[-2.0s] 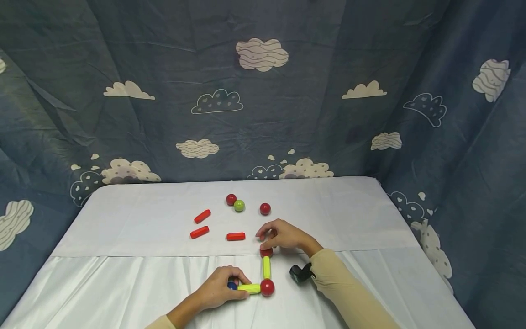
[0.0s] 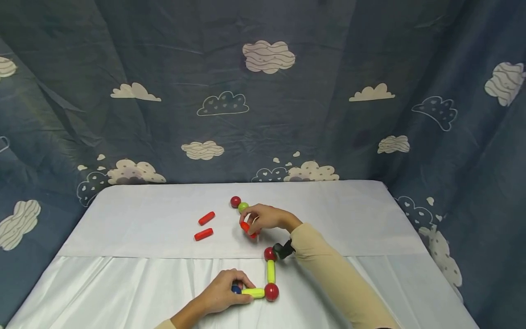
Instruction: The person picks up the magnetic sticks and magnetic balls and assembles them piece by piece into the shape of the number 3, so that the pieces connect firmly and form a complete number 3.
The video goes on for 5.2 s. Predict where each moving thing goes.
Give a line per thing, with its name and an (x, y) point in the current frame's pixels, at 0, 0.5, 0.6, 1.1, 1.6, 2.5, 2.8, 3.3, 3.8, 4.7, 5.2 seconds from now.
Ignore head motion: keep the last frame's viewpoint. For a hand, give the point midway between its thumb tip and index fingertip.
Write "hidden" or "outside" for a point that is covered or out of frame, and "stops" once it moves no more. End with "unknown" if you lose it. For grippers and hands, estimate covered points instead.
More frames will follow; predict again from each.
red magnetic stick: (249, 230) (264, 229) (266, 229) (272, 232) (270, 236) stops
right hand: (252, 228) (268, 225) (271, 225) (277, 229) (275, 231) (275, 234) (275, 234) (275, 233) (282, 217) (273, 211) (275, 209)

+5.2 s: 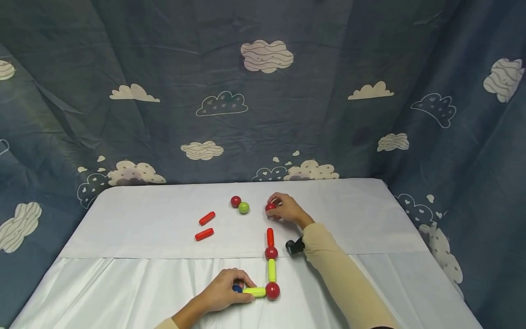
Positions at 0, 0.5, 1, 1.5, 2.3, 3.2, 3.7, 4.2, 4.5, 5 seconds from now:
red magnetic ball: (270, 209) (273, 214) (272, 219) (270, 222) stops
right hand: (275, 208) (276, 211) (276, 215) (275, 219) (274, 221) (280, 221) (281, 233) stops

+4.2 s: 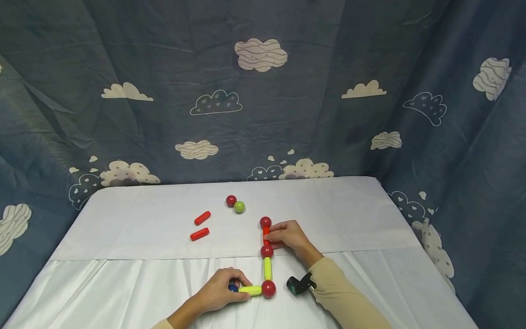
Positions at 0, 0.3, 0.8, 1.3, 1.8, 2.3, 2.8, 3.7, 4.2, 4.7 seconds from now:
red magnetic stick: (200, 234) (200, 234) (200, 234) (200, 234) (200, 234) (200, 234) (205, 234) (235, 226) (244, 222) (249, 222)

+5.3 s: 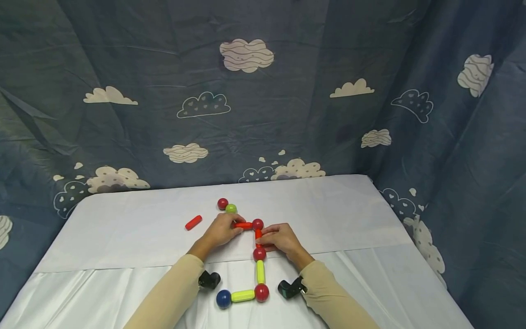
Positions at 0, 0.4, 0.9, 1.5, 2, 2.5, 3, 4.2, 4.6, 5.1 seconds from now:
green magnetic ball: (231, 209) (231, 209) (231, 209) (227, 216) (224, 220) (221, 223) (222, 227) (228, 228) stops
left hand: (252, 226) (249, 224) (238, 210) (240, 217) (238, 221) (235, 223) (233, 227) (240, 228) (236, 226) (212, 216)

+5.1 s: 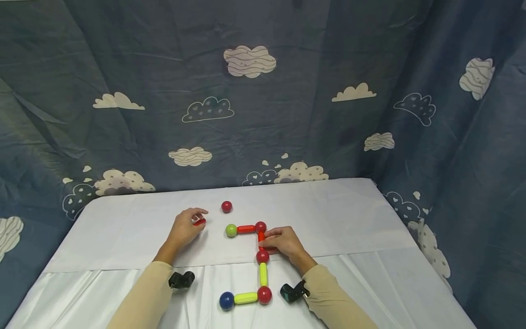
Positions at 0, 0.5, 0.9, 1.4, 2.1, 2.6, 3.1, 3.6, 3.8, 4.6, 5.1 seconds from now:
red magnetic stick: (198, 223) (198, 224) (198, 226) (201, 231) (220, 243) (231, 251) (239, 255) (244, 257) stops
left hand: (215, 218) (211, 221) (209, 226) (214, 230) (233, 242) (243, 251) (252, 256) (255, 258) (256, 258) (257, 257) (242, 229)

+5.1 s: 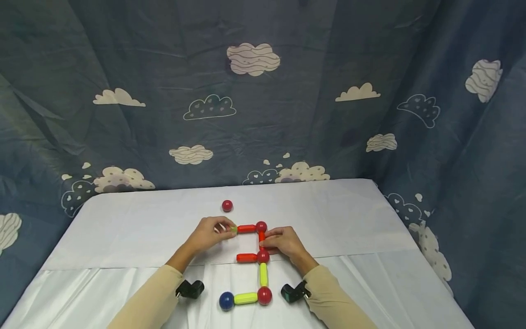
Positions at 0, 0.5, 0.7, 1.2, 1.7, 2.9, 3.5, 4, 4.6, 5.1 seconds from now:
red magnetic ball: (227, 206) (227, 206) (227, 206) (226, 208) (215, 210) (213, 247) (224, 255) (228, 258) stops
left hand: (243, 229) (232, 204) (232, 205) (237, 207) (231, 209) (226, 245) (235, 253) (239, 256) stops

